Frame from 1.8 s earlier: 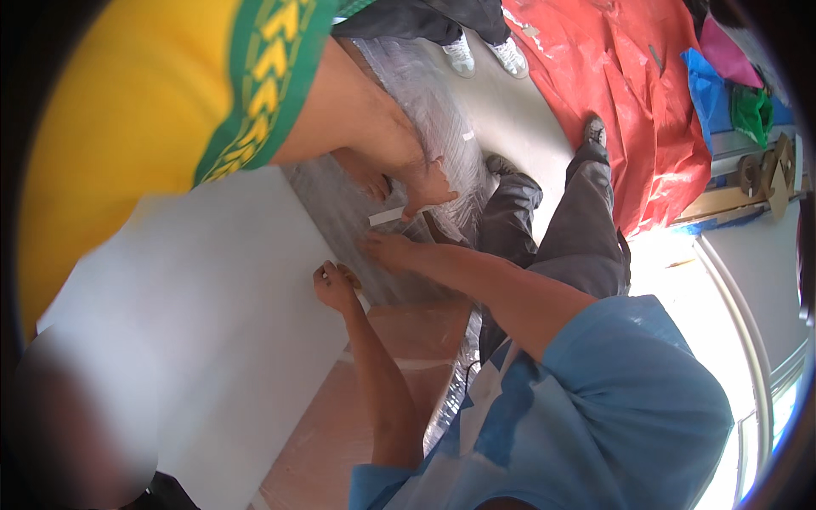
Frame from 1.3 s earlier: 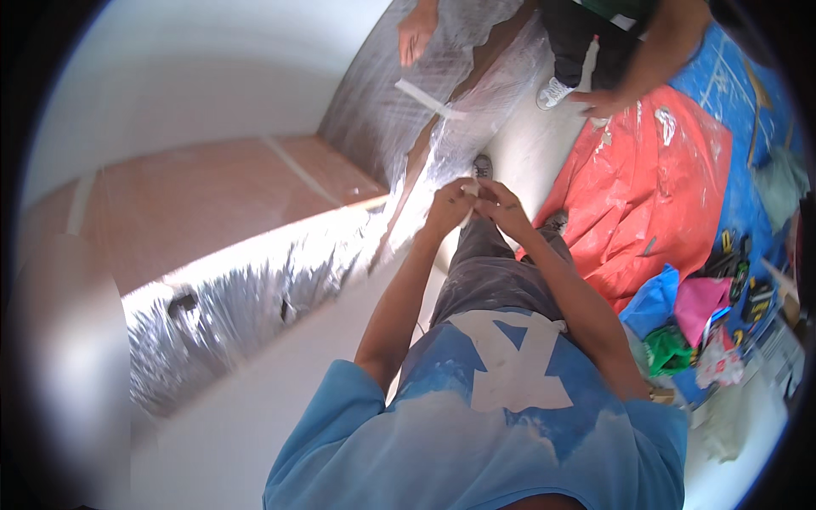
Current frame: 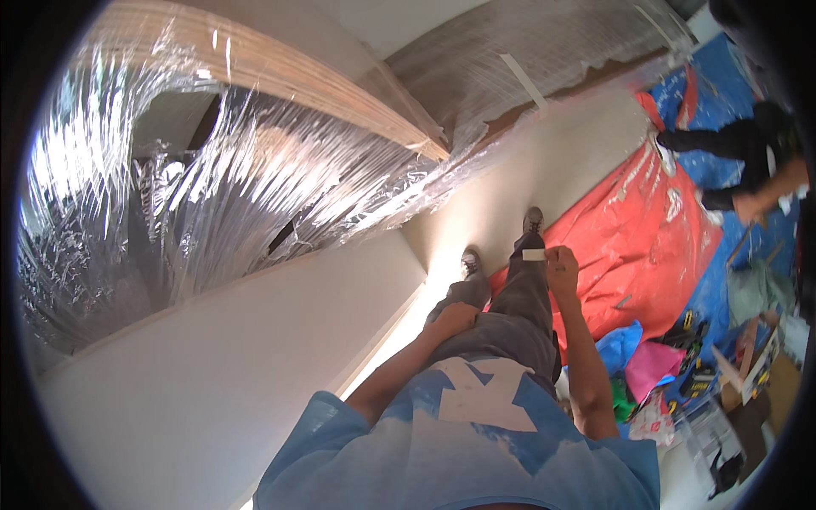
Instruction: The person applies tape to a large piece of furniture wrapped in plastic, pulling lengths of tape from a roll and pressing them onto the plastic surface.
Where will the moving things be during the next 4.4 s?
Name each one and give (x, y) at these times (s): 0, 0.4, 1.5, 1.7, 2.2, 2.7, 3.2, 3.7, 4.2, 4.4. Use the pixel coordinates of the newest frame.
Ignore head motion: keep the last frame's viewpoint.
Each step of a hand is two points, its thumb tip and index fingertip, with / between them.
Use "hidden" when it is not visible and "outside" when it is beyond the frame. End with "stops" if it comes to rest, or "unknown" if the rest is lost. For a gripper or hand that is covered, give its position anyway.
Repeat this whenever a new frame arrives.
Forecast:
roll of masking tape: (533, 255) (500, 225) (457, 223) (458, 235) (462, 239) (466, 233) (446, 224) (446, 224) (441, 228) (433, 229)
left hand: (471, 324)/(474, 325) (438, 235)/(426, 222) (397, 195)/(393, 195) (410, 203)/(395, 200) (445, 164)/(433, 164) (452, 163)/(453, 157) (451, 232)/(442, 219) (454, 227)/(441, 215) (453, 231)/(436, 218) (442, 232)/(428, 220)
right hand: (547, 254)/(549, 255) (503, 219)/(507, 219) (459, 214)/(458, 212) (456, 226)/(456, 224) (459, 233)/(460, 231) (466, 225)/(467, 221) (451, 211)/(451, 209) (451, 215)/(451, 213) (451, 215)/(451, 214) (451, 201)/(453, 200)

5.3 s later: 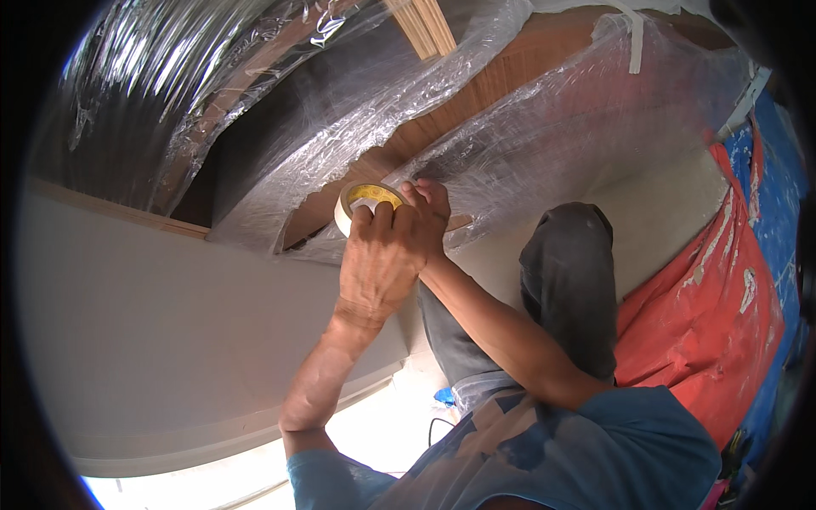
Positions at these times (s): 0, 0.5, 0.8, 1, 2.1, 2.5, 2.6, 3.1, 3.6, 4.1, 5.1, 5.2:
roll of masking tape: (367, 208) (361, 197) (403, 205) (424, 216) (450, 222) (457, 288) (454, 294) (432, 268) (442, 258) (396, 248) (391, 235) (397, 237)
left hand: (406, 241)/(409, 222) (402, 238)/(398, 216) (451, 252)/(445, 230) (459, 267)/(453, 245) (375, 212)/(362, 202) (386, 209)/(354, 203) (375, 205)/(354, 200) (354, 197)/(345, 189) (424, 253)/(386, 213) (404, 203)/(411, 197) (404, 220)/(424, 208) (415, 215)/(431, 210)
right hand: (409, 182)/(418, 179) (408, 176)/(412, 180) (397, 180)/(401, 183) (400, 188)/(410, 179) (456, 236)/(448, 202) (473, 320)/(459, 277) (475, 329)/(459, 287) (452, 292)/(436, 246) (475, 251)/(447, 212) (419, 262)/(404, 248) (424, 254)/(411, 253) (430, 259)/(417, 259)

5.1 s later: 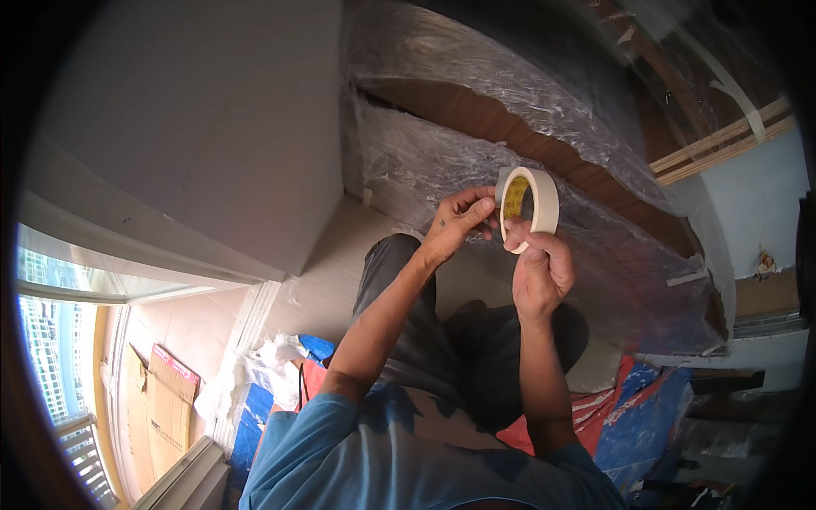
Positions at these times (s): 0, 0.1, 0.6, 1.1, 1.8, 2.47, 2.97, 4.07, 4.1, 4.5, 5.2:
roll of masking tape: (528, 210) (530, 217) (524, 235) (516, 220) (529, 170) (528, 168) (532, 176) (587, 68) (583, 64) (574, 17) (591, 26)
left hand: (488, 194)/(499, 202) (491, 199)/(497, 207) (494, 197)/(498, 193) (482, 172)/(475, 163) (495, 157)/(490, 129) (486, 170)/(476, 161) (490, 159)/(492, 137) (516, 99)/(498, 120) (516, 98)/(499, 119) (516, 97)/(499, 115) (508, 120)/(526, 106)
right hand: (534, 251)/(528, 239) (534, 258)/(527, 248) (529, 281)/(524, 273) (513, 257)/(505, 250) (531, 202)/(519, 192) (525, 200)/(518, 192) (533, 208)/(525, 197) (593, 91)/(579, 79) (589, 84)/(575, 72) (569, 44)/(560, 31) (585, 64)/(575, 52)

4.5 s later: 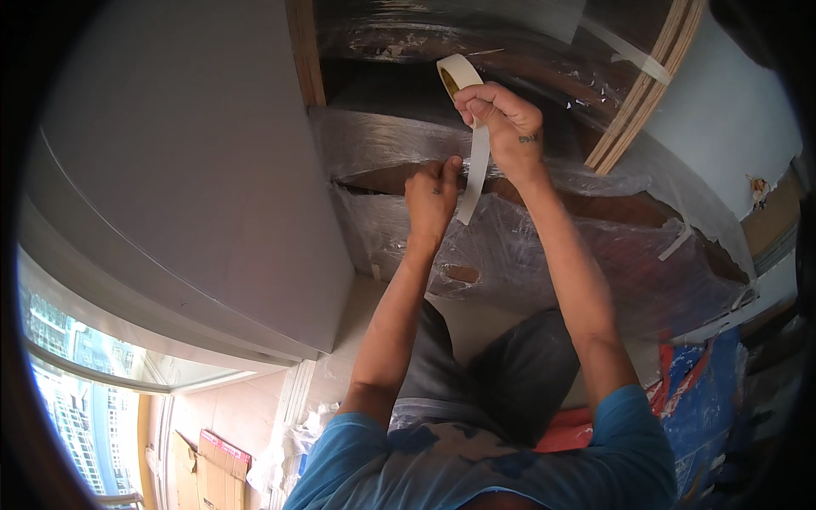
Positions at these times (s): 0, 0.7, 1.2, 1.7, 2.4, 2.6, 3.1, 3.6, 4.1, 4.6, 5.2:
roll of masking tape: (462, 82) (471, 85) (460, 81) (461, 73) (465, 88) (458, 104) (472, 77) (476, 86) (502, 96) (478, 86) (496, 88)
left hand: (456, 156)/(451, 175) (457, 177)/(466, 161) (450, 196)/(464, 175) (452, 191)/(453, 185) (448, 192)/(472, 190) (446, 193)/(472, 189) (444, 187)/(482, 172) (464, 173)/(476, 168) (469, 170)/(485, 159) (466, 169)/(482, 158) (476, 162)/(486, 154)
right hand: (466, 104)/(455, 98) (478, 117)/(466, 113) (469, 117)/(457, 109) (470, 114)/(457, 106) (480, 144)/(465, 131) (477, 145)/(459, 143) (483, 100)/(466, 91) (473, 92)/(461, 90) (507, 100)/(506, 88) (483, 95)/(484, 88) (498, 105)/(508, 106)

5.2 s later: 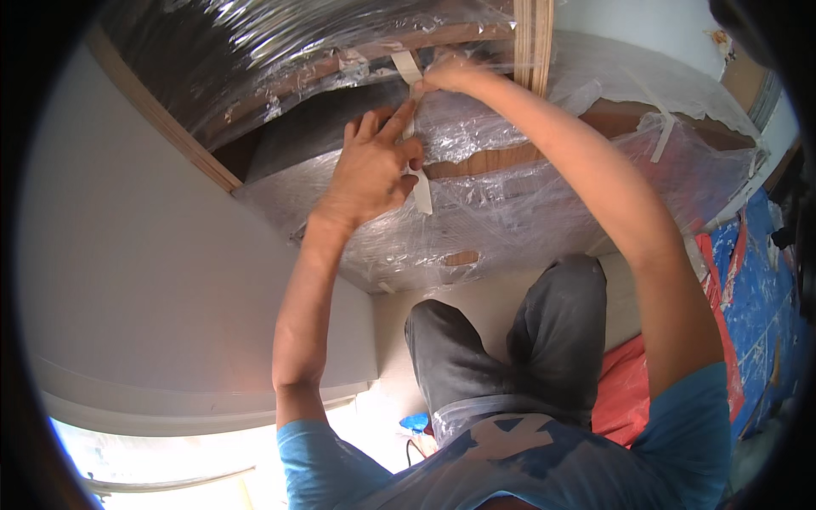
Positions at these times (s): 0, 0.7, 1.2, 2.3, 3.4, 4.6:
roll of masking tape: (407, 66) hidden hidden hidden (409, 351) hidden
left hand: (408, 158)/(413, 146) (363, 133)/(364, 111) (351, 128)/(352, 116) (322, 96)/(319, 80) (423, 362)/(409, 353) (266, 252)/(256, 251)
right hand: (416, 82)/(430, 77) (382, 120)/(389, 98) (374, 122)/(381, 103) (378, 89)/(387, 70) (389, 223)/(403, 232) (417, 342)/(420, 337)

